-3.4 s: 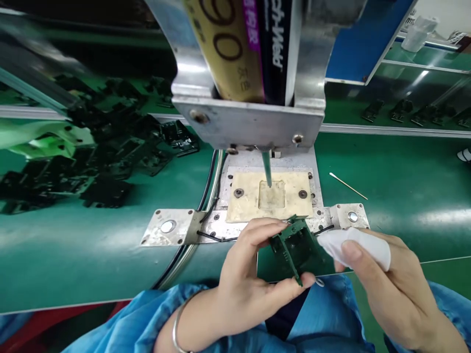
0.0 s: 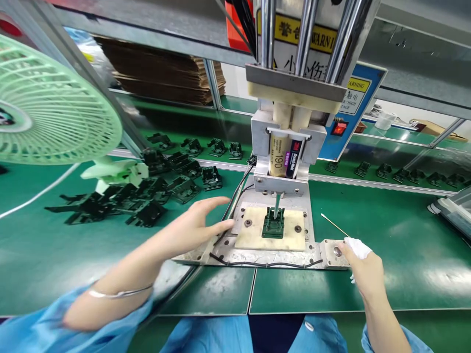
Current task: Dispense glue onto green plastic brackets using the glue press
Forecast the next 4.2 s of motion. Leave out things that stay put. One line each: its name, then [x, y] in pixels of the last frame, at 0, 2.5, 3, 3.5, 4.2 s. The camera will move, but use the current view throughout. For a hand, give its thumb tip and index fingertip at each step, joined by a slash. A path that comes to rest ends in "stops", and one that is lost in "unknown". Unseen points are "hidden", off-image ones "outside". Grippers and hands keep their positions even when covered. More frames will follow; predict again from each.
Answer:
white wiping cloth: [357, 249] [343, 235] [361, 239] [361, 239] [357, 246]
right hand: [339, 242]/[341, 244] [326, 233]/[332, 233] [344, 236]/[351, 224] [344, 236]/[349, 225] [341, 242]/[346, 232]

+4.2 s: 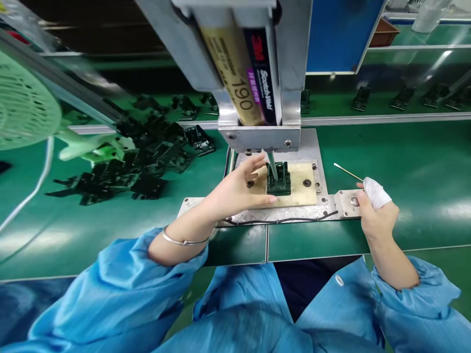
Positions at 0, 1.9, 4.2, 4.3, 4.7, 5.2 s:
white wiping cloth: [376, 193] [376, 274] [344, 185] [343, 197] [365, 227] [384, 211]
green plastic bracket: [278, 178] [272, 298] hidden hidden hidden hidden
green plastic bracket: hidden hidden [316, 197] [311, 209] [279, 198] [277, 178]
left hand: [279, 198]/[269, 159] [277, 346]/[272, 265] unknown
right hand: [357, 191]/[363, 180] [353, 278]/[359, 289] [330, 183]/[341, 201] [328, 191]/[336, 211] [341, 223]/[346, 248] [366, 203]/[359, 202]

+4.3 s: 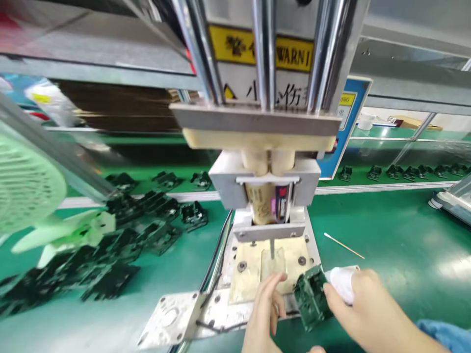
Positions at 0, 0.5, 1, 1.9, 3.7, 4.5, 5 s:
white wiping cloth: [342, 282] [371, 325] [384, 292] [371, 274] [361, 269] [376, 278] [377, 276]
green plastic bracket: [313, 298] [278, 289] [274, 260] stops
right hand: [327, 275]/[339, 301] [347, 322]/outside [365, 285]/[358, 281] [354, 266]/[351, 259] [347, 266]/[343, 263] [356, 269]/[358, 262] [358, 271]/[360, 264]

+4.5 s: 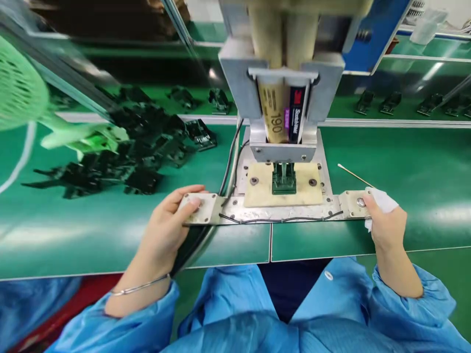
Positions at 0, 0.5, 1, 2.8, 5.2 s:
white wiping cloth: [381, 203] [383, 201] [384, 201] hidden [357, 173]
green plastic bracket: [284, 177] [284, 177] [284, 177] [302, 300] hidden
left hand: [208, 195]/[204, 189] [208, 195]/[203, 188] [204, 192]/[192, 178] outside/[304, 287] [313, 236]/[286, 186]

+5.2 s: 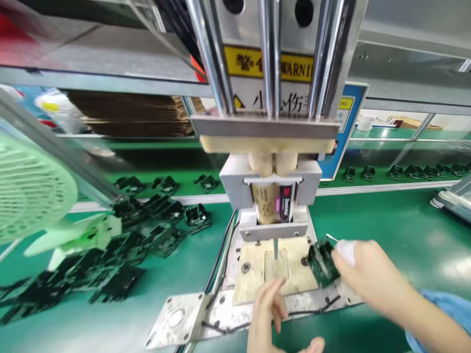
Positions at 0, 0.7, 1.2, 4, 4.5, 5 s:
white wiping cloth: [346, 252] [384, 325] [381, 277] hidden hidden [383, 278]
green plastic bracket: [323, 263] [279, 274] [276, 271] stops
left hand: [317, 344]/[283, 277] [289, 273]/[280, 254] [247, 282]/[236, 245] [195, 292]/[200, 292] [199, 299]/[203, 296] [198, 298]/[200, 292]
right hand: [332, 245]/[343, 268] [359, 321]/[361, 343] [359, 271]/[362, 273] unknown

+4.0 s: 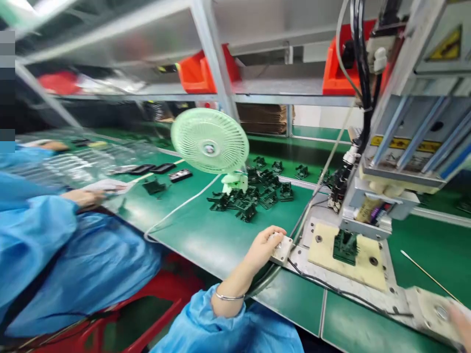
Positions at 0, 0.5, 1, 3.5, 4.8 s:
white wiping cloth: hidden hidden outside hidden [432, 197]
green plastic bracket: [345, 247] [345, 247] [345, 247] [375, 349] [410, 198]
left hand: [286, 231]/[286, 235] [290, 236]/[288, 238] [289, 235]/[287, 235] outside/[374, 309] unknown

